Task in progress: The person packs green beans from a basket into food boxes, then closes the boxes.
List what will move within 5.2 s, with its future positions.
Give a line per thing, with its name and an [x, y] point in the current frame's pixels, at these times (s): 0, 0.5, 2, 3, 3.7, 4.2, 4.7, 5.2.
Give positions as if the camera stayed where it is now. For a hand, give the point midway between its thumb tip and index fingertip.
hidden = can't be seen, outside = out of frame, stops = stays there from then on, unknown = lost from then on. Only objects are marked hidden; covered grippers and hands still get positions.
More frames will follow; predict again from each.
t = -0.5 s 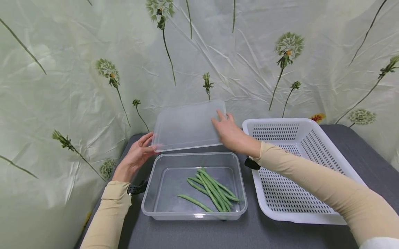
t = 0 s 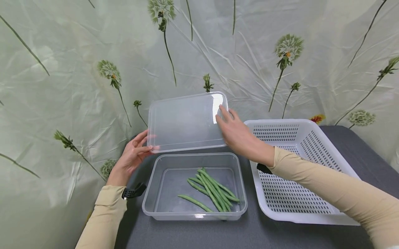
clear plastic lid: [188, 122] [189, 122] [193, 127] [194, 163] [195, 178] stops
left hand: [149, 139] [148, 138] [149, 142] [145, 157] [153, 170] [153, 171] [160, 161] [173, 159]
right hand: [221, 124] [224, 115] [233, 134] [234, 148] [233, 166] [236, 203] [224, 213] [217, 190]

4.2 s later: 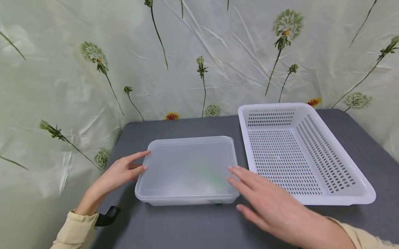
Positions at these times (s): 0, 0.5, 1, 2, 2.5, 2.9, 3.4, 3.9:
left hand: [146, 161] [153, 150] [167, 148] [187, 165] [227, 153] [233, 152] [224, 156] [178, 170]
right hand: [230, 192] [218, 201] [212, 179] [205, 200] [205, 206] stops

